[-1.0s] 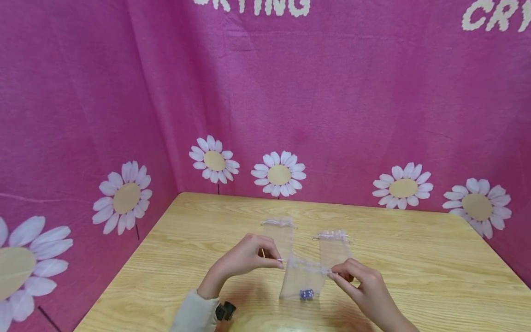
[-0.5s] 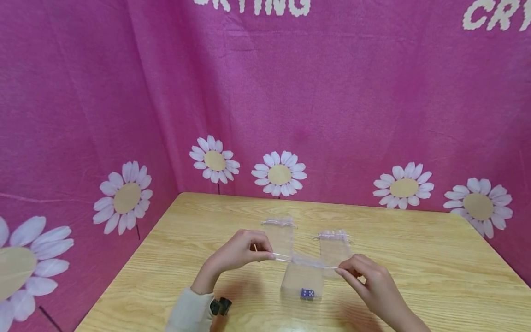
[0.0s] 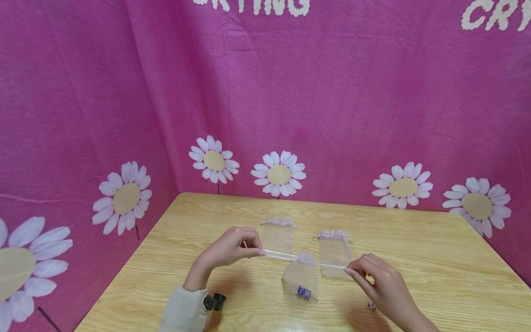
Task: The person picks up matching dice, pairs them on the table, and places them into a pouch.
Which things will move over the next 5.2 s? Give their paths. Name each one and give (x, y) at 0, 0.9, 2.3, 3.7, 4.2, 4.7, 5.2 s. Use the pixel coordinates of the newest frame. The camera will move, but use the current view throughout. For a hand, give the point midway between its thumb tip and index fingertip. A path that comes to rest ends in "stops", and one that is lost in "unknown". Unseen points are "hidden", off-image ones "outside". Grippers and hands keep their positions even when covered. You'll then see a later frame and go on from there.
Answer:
sheer pouch with blue dice: (301, 279) (249, 252) (234, 240) (243, 244) stops
sheer drawstring pouch: (278, 238) (278, 238) (278, 238) (278, 238) (284, 241) (290, 247) (287, 257)
left hand: (266, 250) (212, 230) (210, 216) (283, 238) (287, 249) (291, 257) (287, 269)
right hand: (347, 267) (289, 237) (263, 231) (333, 245) (361, 251) (375, 264) (386, 279)

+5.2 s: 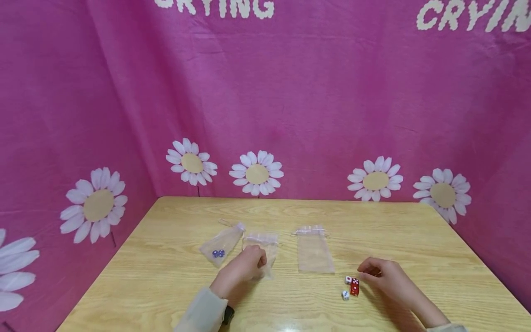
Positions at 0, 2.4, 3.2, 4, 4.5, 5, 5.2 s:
red die: (355, 282) (335, 273) (296, 276) (287, 309) stops
right hand: (356, 270) (336, 269) (297, 272) (286, 305) (287, 306) (315, 288) (332, 283)

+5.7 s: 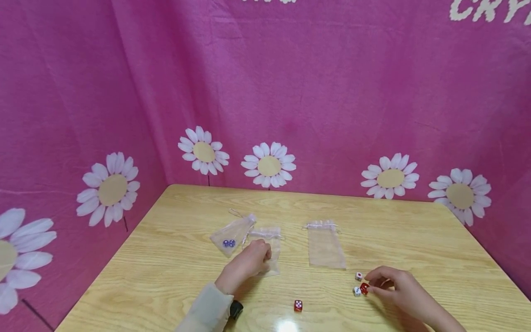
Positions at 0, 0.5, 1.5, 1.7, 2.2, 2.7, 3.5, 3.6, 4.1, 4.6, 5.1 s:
sheer drawstring pouch: (267, 251) (267, 251) (267, 251) (267, 251) (267, 251) (267, 251) (267, 251) (267, 251) (271, 250) (277, 246) (284, 239)
red die: (364, 289) (364, 287) (373, 281) (367, 282) (342, 283) (319, 285) (310, 304) stops
left hand: (270, 260) (270, 259) (270, 260) (270, 260) (270, 260) (270, 259) (271, 260) (271, 260) (271, 258) (277, 250) (281, 246)
right hand: (364, 280) (360, 284) (371, 278) (366, 279) (342, 279) (319, 282) (309, 301) (309, 301) (312, 291) (314, 274) (311, 258)

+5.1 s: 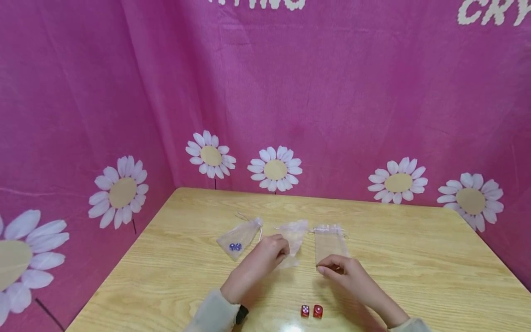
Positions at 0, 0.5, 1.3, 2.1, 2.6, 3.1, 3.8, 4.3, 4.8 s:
sheer drawstring pouch: (291, 243) (299, 244) (299, 249) (295, 253) (296, 268) (296, 269) (298, 265) stops
left hand: (288, 250) (295, 255) (297, 258) (283, 234) (285, 247) (287, 256) stops
right hand: (318, 263) (313, 245) (308, 241) (308, 247) (308, 256) (312, 258) (320, 255) (320, 277) (314, 304)

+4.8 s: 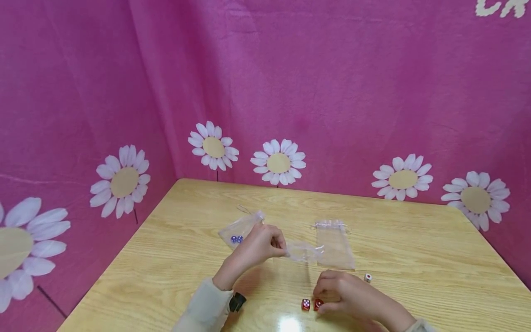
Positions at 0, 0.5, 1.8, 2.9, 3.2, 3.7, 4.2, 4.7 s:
red die: (305, 304) (305, 304) (305, 304) (305, 304) (305, 304) (305, 304) (305, 305) (314, 283)
red die: (319, 304) (318, 301) (316, 262) hidden hidden hidden hidden hidden
right hand: (315, 299) (316, 298) (317, 259) (319, 258) (330, 262) (311, 290) (303, 303) (313, 281)

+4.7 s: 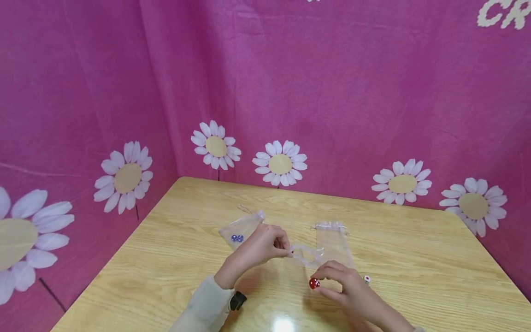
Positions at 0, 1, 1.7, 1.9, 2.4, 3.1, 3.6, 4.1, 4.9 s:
red die: (314, 283) (324, 264) (311, 262) (299, 254) (294, 261) (298, 267) (298, 266) (299, 267) (306, 267)
left hand: (293, 250) (294, 253) (295, 254) (296, 252) (295, 250) (291, 251) (284, 254) (281, 244) (266, 235)
right hand: (314, 281) (323, 262) (315, 255) (317, 254) (332, 250) (326, 253) (322, 249) (324, 246) (346, 239)

